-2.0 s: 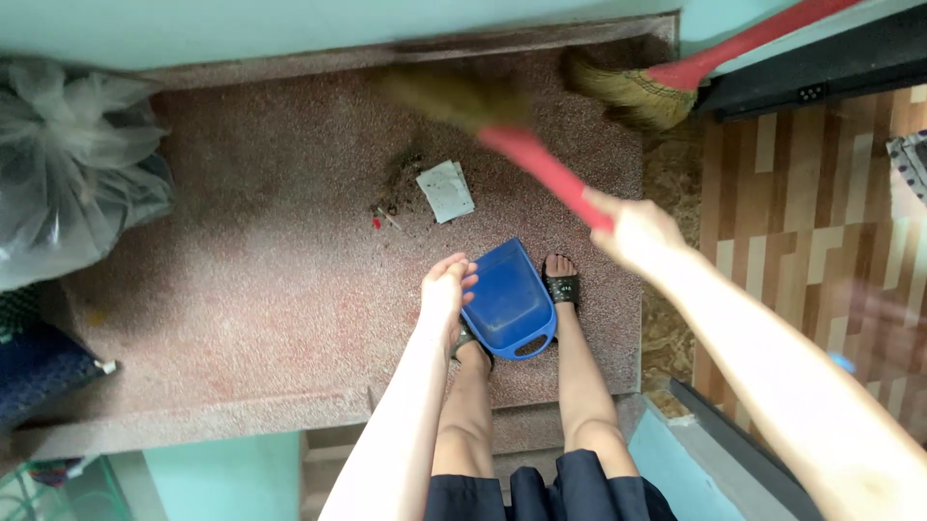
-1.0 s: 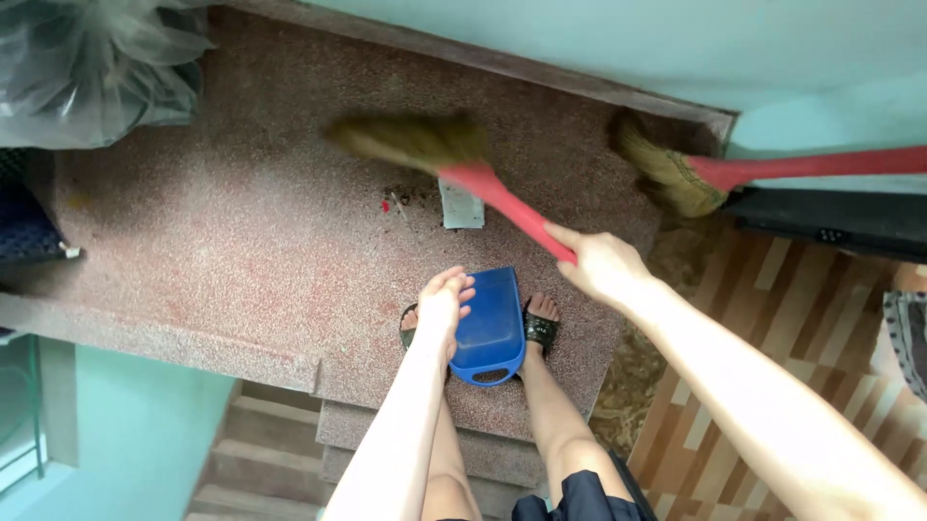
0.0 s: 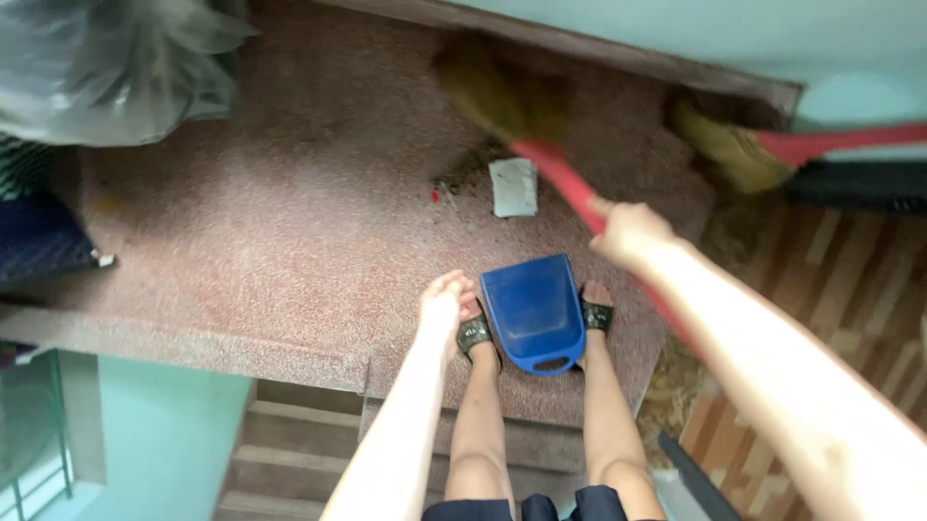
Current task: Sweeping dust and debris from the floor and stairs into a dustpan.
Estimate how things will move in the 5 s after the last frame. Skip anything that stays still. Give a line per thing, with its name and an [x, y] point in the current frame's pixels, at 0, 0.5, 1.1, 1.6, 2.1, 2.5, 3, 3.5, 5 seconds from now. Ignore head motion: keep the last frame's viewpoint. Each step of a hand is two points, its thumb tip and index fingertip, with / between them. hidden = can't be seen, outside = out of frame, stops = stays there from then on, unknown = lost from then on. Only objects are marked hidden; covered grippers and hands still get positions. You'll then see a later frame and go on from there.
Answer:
straw broom with red handle: [550, 164] [715, 203] [782, 316] [768, 351] [722, 351] [755, 405] [661, 417] [656, 499] [552, 251]
blue plastic dustpan: [533, 311] [533, 311] [533, 311] [533, 311] [533, 311] [533, 311] [533, 311] [533, 311] [449, 355]
left hand: [457, 281]/[459, 269] [548, 293]/[547, 283] [649, 336]/[643, 328] [673, 361]/[667, 354] [651, 366]/[648, 359] [622, 372]/[620, 365] [604, 412]/[600, 407] [604, 423]/[602, 422] [429, 387]/[433, 397]
right hand: [597, 247]/[592, 198] [710, 292]/[730, 245] [763, 417]/[780, 372] [751, 473]/[760, 418] [696, 434]/[712, 400] [714, 493]/[739, 466] [624, 503]/[642, 466] outside [564, 308]/[572, 265]

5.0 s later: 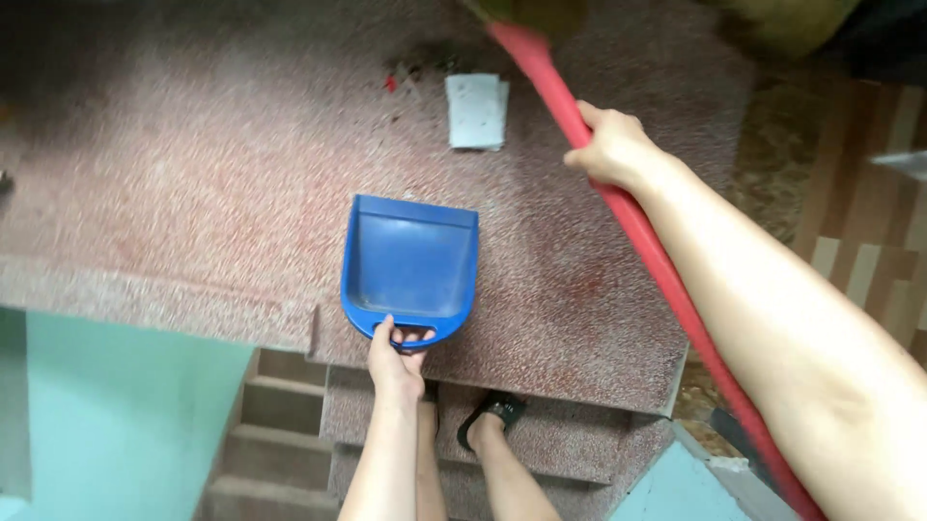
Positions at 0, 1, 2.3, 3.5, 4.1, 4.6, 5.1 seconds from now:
straw broom with red handle: [542, 69] [630, 108] [434, 199] [148, 299] [518, 327] [602, 205] [527, 329]
blue plastic dustpan: [411, 268] [397, 293] [394, 315] [341, 350] [408, 369] [415, 396] [384, 436]
white paper scraps: [477, 111] [477, 111] [477, 111] [477, 111] [477, 111] [477, 111] [488, 302]
left hand: [387, 321]/[392, 335] [355, 335]/[365, 339] [356, 369]/[368, 373] [303, 394]/[317, 393] [381, 422]/[386, 423] [394, 458]/[396, 458] [371, 498]/[368, 497]
right hand: [568, 161]/[575, 99] [664, 198]/[674, 146] [554, 400]/[551, 314] [230, 360]/[232, 320] [619, 457]/[616, 409] [667, 290]/[660, 243] [598, 383]/[582, 346]

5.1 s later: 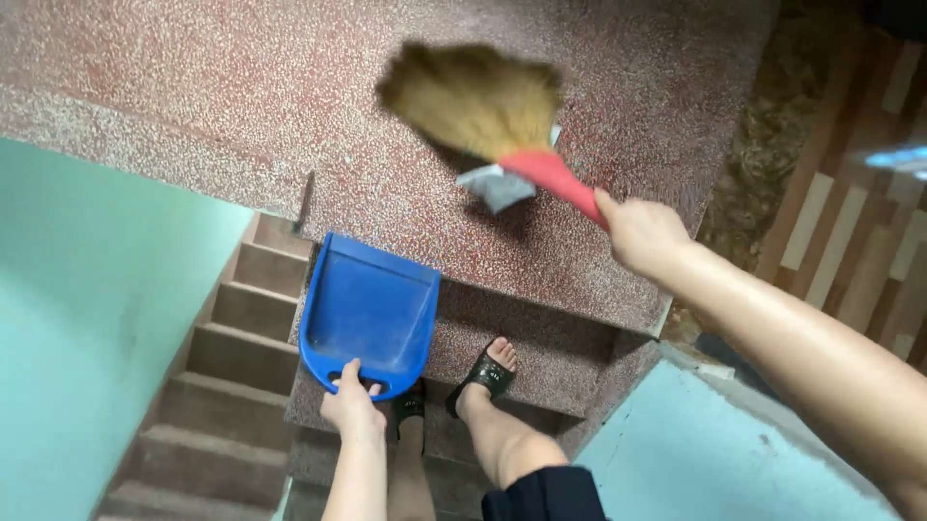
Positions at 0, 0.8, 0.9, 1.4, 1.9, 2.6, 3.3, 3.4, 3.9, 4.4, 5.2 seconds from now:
straw broom with red handle: [552, 174] [548, 236] [514, 267] [479, 284] [448, 349] [457, 288] [487, 368] [512, 367] [607, 408] [353, 307] [152, 164]
blue plastic dustpan: [371, 314] [391, 329] [390, 327] [379, 314] [367, 326] [377, 312] [361, 345] [370, 349] [402, 297] [279, 359] [245, 329]
white paper scraps: [497, 185] [470, 221] [456, 234] [373, 315] [390, 298] [397, 293] [387, 316] [392, 319] [419, 274] [311, 326] [273, 309]
left hand: [356, 359]/[352, 360] [372, 369]/[364, 365] [373, 368]/[365, 364] [367, 357]/[362, 356] [357, 351]/[352, 351] [361, 354]/[355, 353] [335, 407]/[334, 396] [337, 412]/[340, 396] [363, 362]/[368, 347] [257, 432]/[266, 410] [232, 407]/[242, 393]
right hand: [623, 228]/[607, 196] [592, 324]/[594, 282] [563, 358]/[560, 310] [559, 391]/[549, 333] [522, 426]/[495, 365] [522, 376]/[510, 312] outside/[571, 451] outside/[605, 459] outside/[675, 505] [452, 411]/[449, 330] [293, 202]/[294, 180]

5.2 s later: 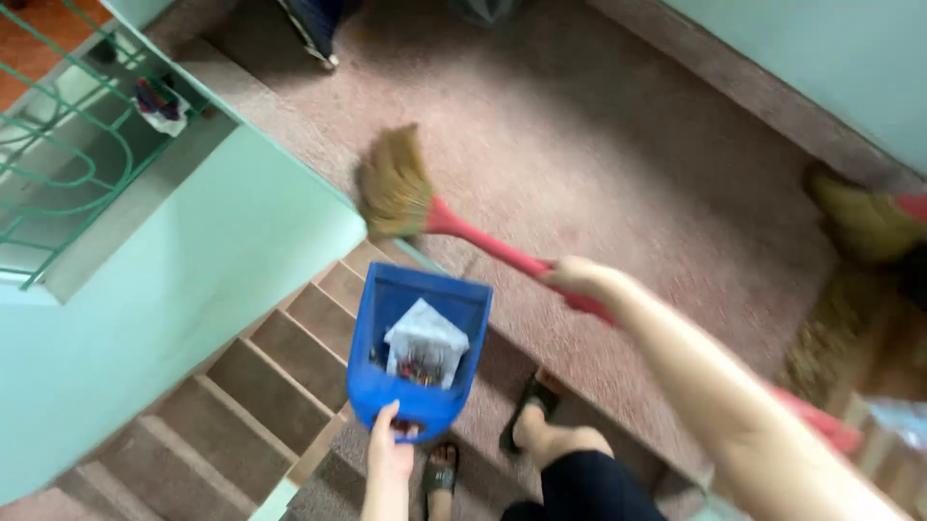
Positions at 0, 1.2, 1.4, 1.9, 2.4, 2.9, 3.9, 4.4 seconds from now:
straw broom with red handle: [463, 230] [438, 124] [340, 79] [240, 17] [372, 99] [497, 53] [505, 110] [625, 135]
blue plastic dustpan: [420, 349] [379, 291] [348, 277] [357, 265] [362, 241] [403, 198] [417, 151] [460, 160]
white paper scraps: [424, 344] [392, 277] [359, 262] [360, 255] [369, 231] [415, 189] [432, 147] [475, 158]
left hand: [393, 403]/[394, 396] [382, 355]/[383, 348] [357, 335]/[361, 332] [350, 319]/[347, 321] [358, 288]/[366, 291] [398, 245]/[399, 249] [402, 190]/[399, 197] [437, 192]/[435, 200]
right hand: [540, 280]/[531, 266] [561, 197]/[544, 159] [454, 131]/[439, 102] [295, 62]/[293, 58] [456, 131]/[452, 125] [582, 128]/[583, 108] [526, 139]/[525, 148] [646, 177]/[647, 182]

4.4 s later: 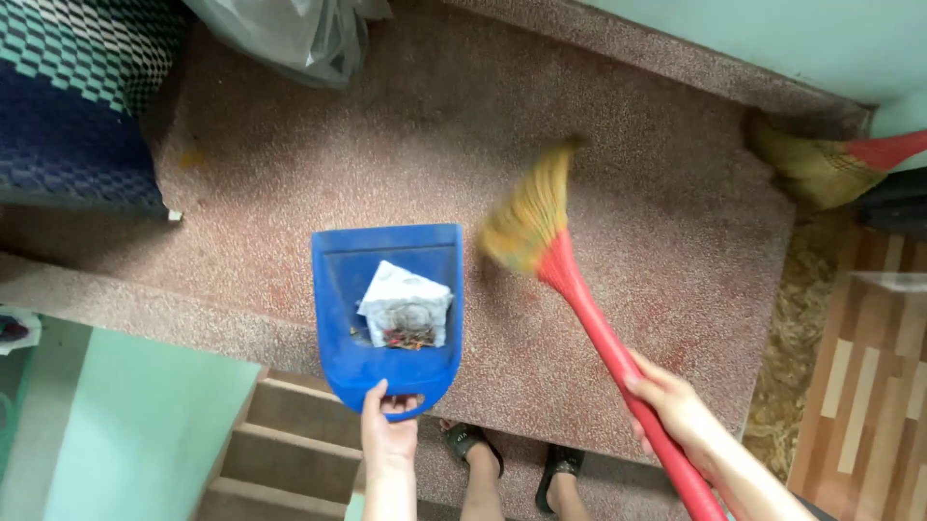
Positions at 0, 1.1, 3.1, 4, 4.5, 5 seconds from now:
straw broom with red handle: [575, 291] [746, 353] [838, 466] outside outside [771, 470]
blue plastic dustpan: [390, 317] [537, 300] [608, 383] [595, 395] [555, 412] [506, 467]
white paper scraps: [406, 305] [553, 294] [618, 386] [604, 400] [568, 416] [520, 464]
left hand: [381, 384]/[380, 376] [520, 363]/[508, 353] [571, 426]/[567, 422] [556, 438]/[550, 434] [527, 474]/[521, 464] outside/[486, 511]
right hand: [621, 371]/[618, 345] [810, 456]/[791, 424] outside outside outside [738, 511]/[759, 484]

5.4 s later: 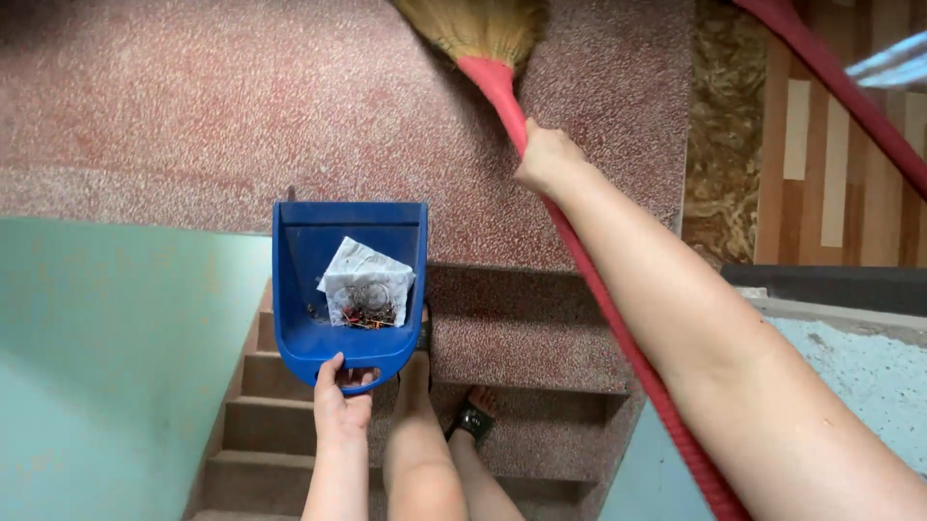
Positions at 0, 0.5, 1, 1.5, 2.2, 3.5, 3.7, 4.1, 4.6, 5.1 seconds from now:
straw broom with red handle: [505, 101] [515, 231] [408, 283] [467, 209] [689, 246] [543, 392] [568, 401] [641, 386] [613, 348] [633, 348]
blue plastic dustpan: [350, 292] [367, 335] [361, 396] [392, 367] [438, 354] [436, 330] [422, 341] [358, 334] [386, 293] [446, 238]
white paper scraps: [365, 284] [379, 329] [368, 395] [398, 369] [439, 358] [445, 331] [434, 340] [376, 330] [405, 286] [460, 234]
left hand: [337, 357]/[336, 349] [345, 395]/[344, 388] [322, 450]/[323, 445] [345, 414]/[344, 410] [404, 395]/[399, 391] [422, 373]/[419, 371] [403, 390]/[401, 387] [340, 394]/[339, 387] [353, 354]/[353, 345] [397, 295]/[396, 287]
right hand: [526, 187]/[533, 134] [587, 372]/[580, 297] [471, 374]/[466, 350] [490, 282]/[483, 278] [691, 348]/[712, 299] outside/[622, 479] outside/[691, 501] [727, 461]/[695, 418] [667, 364]/[655, 334] [640, 318]/[653, 284]

